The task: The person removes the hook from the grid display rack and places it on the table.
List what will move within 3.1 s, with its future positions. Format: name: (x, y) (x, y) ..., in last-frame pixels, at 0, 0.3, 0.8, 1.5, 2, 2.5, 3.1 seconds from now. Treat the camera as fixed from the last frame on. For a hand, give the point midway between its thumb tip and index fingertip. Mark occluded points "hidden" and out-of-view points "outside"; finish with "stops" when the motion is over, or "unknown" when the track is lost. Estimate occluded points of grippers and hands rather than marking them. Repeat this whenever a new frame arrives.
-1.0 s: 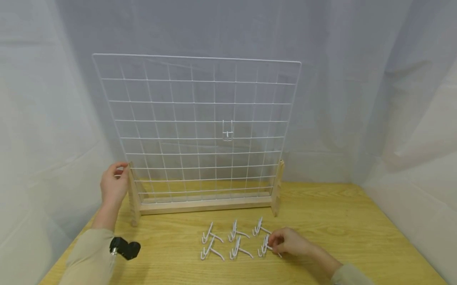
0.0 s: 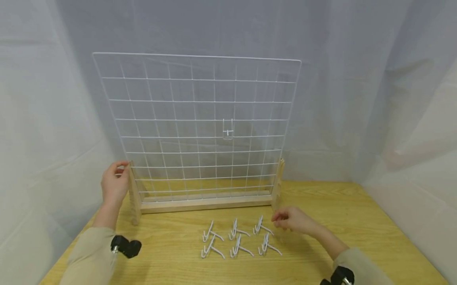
right hand: (266, 219) (264, 216) (260, 212) (258, 210) (258, 205) (255, 190) (247, 170)

